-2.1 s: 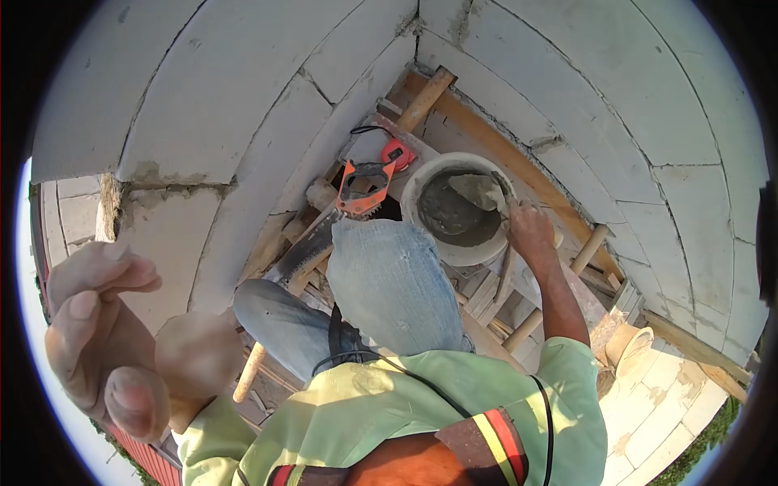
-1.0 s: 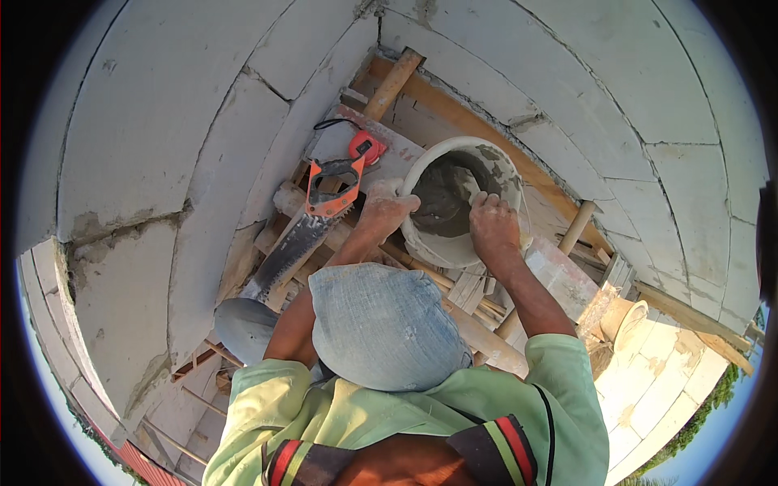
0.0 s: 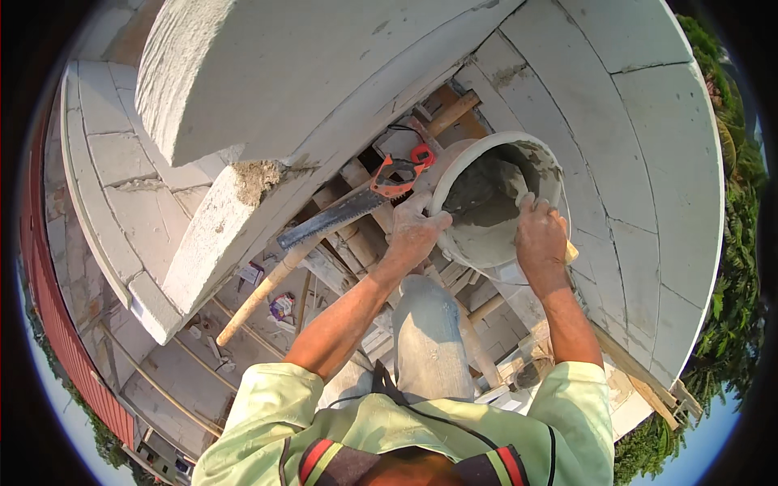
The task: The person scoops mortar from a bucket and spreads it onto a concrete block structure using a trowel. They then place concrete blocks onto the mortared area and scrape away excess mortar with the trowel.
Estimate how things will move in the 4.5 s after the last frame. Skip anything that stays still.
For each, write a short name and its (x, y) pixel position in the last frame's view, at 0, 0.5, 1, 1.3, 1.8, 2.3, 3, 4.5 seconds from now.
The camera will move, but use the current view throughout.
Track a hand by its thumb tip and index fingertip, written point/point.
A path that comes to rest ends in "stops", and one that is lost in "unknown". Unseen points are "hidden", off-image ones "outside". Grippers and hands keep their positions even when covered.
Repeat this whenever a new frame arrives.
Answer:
mortar bucket: (494, 200) (466, 222) (409, 245) (391, 251) (350, 269) (335, 287) stops
wooden-handled trowel: (519, 190) (468, 228) (424, 256) (409, 271) (312, 230) (228, 221) (244, 216) (343, 269)
left hand: (445, 218)/(442, 210) (415, 265)/(410, 258) (361, 295)/(350, 262) (349, 303)/(336, 269) (321, 313)/(315, 293) (315, 332)/(311, 332) (313, 335)/(310, 322) (308, 332)/(306, 318)
right hand: (526, 226)/(530, 196) (495, 259)/(493, 233) (463, 291)/(463, 250) (455, 313)/(454, 272) (361, 283)/(369, 213) (281, 230)/(238, 218) (308, 245)/(258, 221) (378, 289)/(362, 269)

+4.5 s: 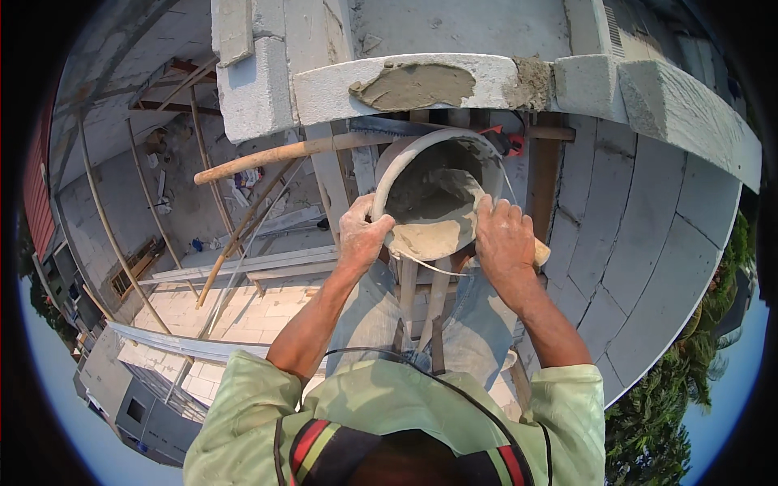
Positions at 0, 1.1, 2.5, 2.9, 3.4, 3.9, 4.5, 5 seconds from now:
mortar bucket: (436, 194) (428, 184) (428, 189) (428, 189) (423, 187) (426, 183) (426, 189) (410, 181)
wooden-handled trowel: (470, 191) (559, 140) (535, 156) (538, 146) (474, 161) (480, 191) (426, 208) (520, 131)
left hand: (389, 222)/(386, 208) (376, 215)/(373, 209) (377, 217)/(371, 216) (378, 218)/(371, 217) (375, 215)/(367, 217) (377, 213)/(372, 209) (379, 222)/(374, 206) (361, 215)/(355, 214)
right hand: (489, 225)/(491, 202) (556, 200)/(573, 165) (533, 190)/(542, 190) (540, 180)/(541, 183) (474, 208)/(485, 198) (489, 240)/(502, 221) (445, 233)/(453, 221) (532, 208)/(541, 170)

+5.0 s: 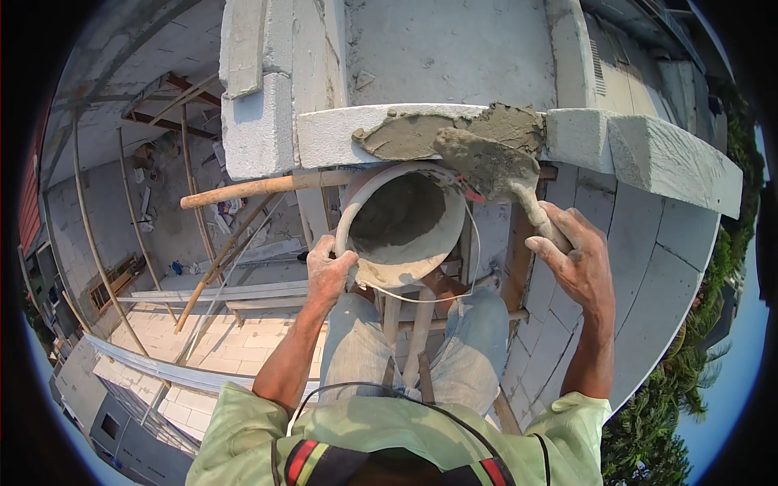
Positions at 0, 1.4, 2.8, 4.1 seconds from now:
mortar bucket: (401, 224) (385, 232) (393, 227) (378, 232)
wooden-handled trowel: (513, 180) (421, 212) (389, 243) (446, 149)
left hand: (352, 255)/(346, 254) (348, 265)/(344, 258) (348, 269)/(342, 249) (338, 267)/(332, 265)
right hand: (522, 253)/(531, 217) (424, 272)/(440, 251) (404, 268)/(414, 255) (487, 205)/(474, 164)

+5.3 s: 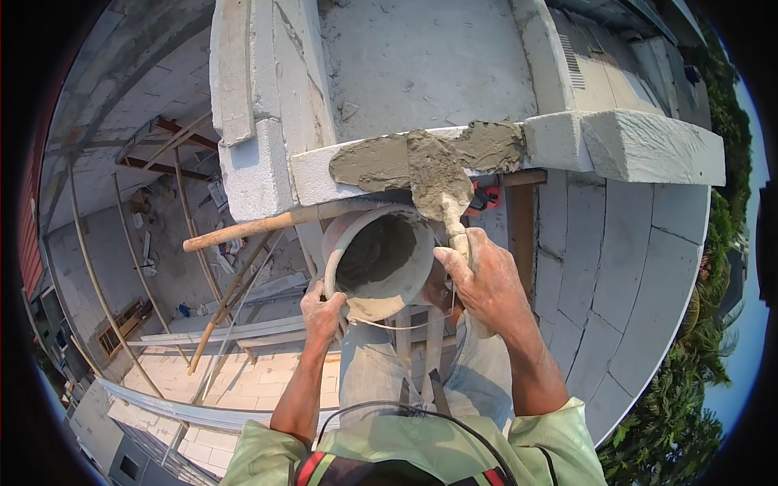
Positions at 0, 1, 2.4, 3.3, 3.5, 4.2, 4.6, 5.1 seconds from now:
mortar bucket: (378, 260) (407, 255) (395, 254) (407, 251) (408, 252) (419, 251) (414, 250) (407, 246)
wooden-handled trowel: (447, 202) (434, 249) (540, 192) (514, 233) (527, 237) (450, 237) (440, 241) (422, 260)
left hand: (340, 296)/(335, 296) (371, 289)/(362, 289) (355, 289)/(346, 292) (364, 288)/(356, 285) (369, 286)/(359, 287) (394, 290)/(382, 291) (385, 280)/(372, 282) (377, 281)/(363, 283)
right hand: (440, 252)/(459, 249) (441, 280)/(443, 269) (541, 244)/(556, 217) (527, 273)/(528, 274) (530, 287)/(541, 274) (455, 259)/(459, 253) (447, 267)/(448, 258) (445, 281)/(443, 261)

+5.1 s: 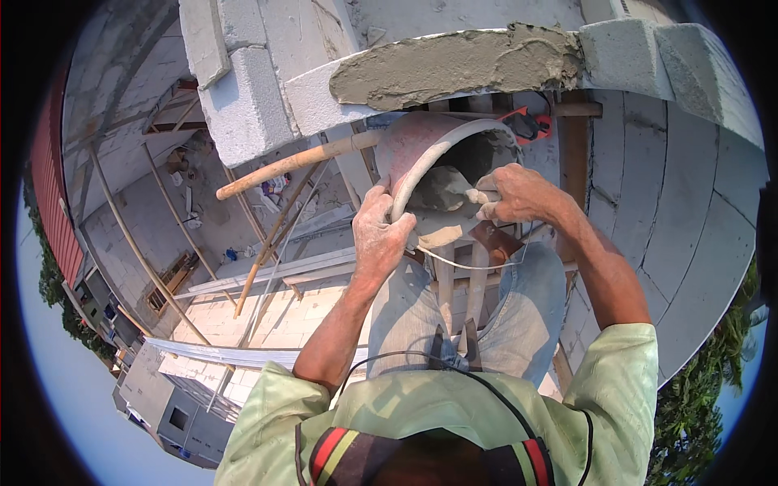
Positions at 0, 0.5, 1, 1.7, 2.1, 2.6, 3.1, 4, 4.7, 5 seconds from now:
mortar bucket: (446, 176) (436, 173) (451, 183) (460, 184) (465, 188) (472, 186) (477, 179) (477, 174) (469, 169) (469, 173)
wooden-handled trowel: (464, 193) (541, 200) (622, 142) (614, 148) (632, 165) (659, 153) (565, 207) (471, 189) (596, 166) (628, 150)
left hand: (410, 217)/(394, 219) (390, 212)/(380, 215) (403, 216)/(389, 218) (413, 217)/(398, 219) (419, 218)/(404, 221) (423, 218)/(409, 218) (436, 212)/(420, 214) (435, 212)/(420, 216) (423, 203)/(412, 209) (422, 206)/(411, 213)
right hand: (490, 219)/(490, 195) (573, 260)/(570, 223) (652, 202)/(628, 182) (648, 197)/(626, 182) (663, 209)/(641, 201) (676, 207)/(651, 190) (585, 253)/(599, 226) (493, 215)/(494, 209) (618, 229)/(614, 195) (652, 195)/(636, 179)

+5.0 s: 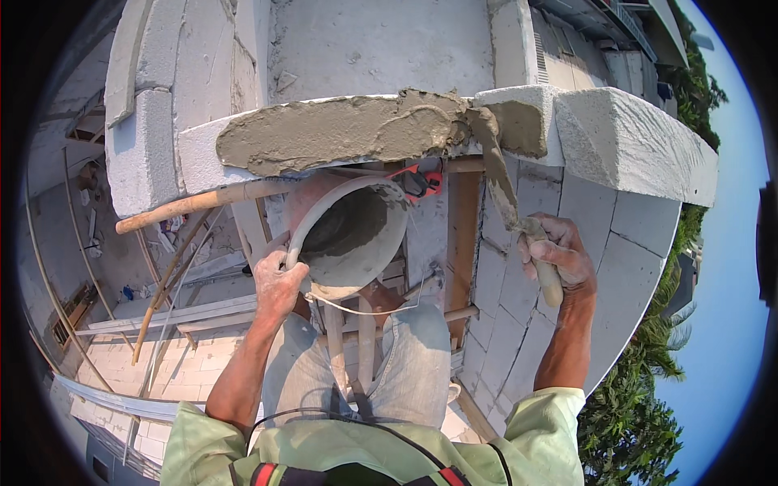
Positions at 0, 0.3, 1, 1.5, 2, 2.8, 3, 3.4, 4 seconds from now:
wooden-handled trowel: (509, 210) (530, 233) (550, 254) (394, 232) (362, 234) (444, 250) (502, 237) (538, 221) (543, 223)
left hand: (301, 267)/(291, 273) (300, 271)/(290, 277) (302, 274)/(291, 279) (318, 266)/(305, 270) (312, 265)/(301, 272) (297, 263)/(291, 247) (294, 267)/(289, 271) (297, 267)/(292, 257) (302, 267)/(296, 251)
right hand: (533, 251)/(518, 235) (561, 288)/(544, 268) (571, 303)/(546, 280) (421, 269)/(423, 252) (369, 260)/(373, 248) (464, 309)/(470, 272) (516, 299)/(512, 260) (557, 274)/(534, 245) (567, 273)/(542, 250)

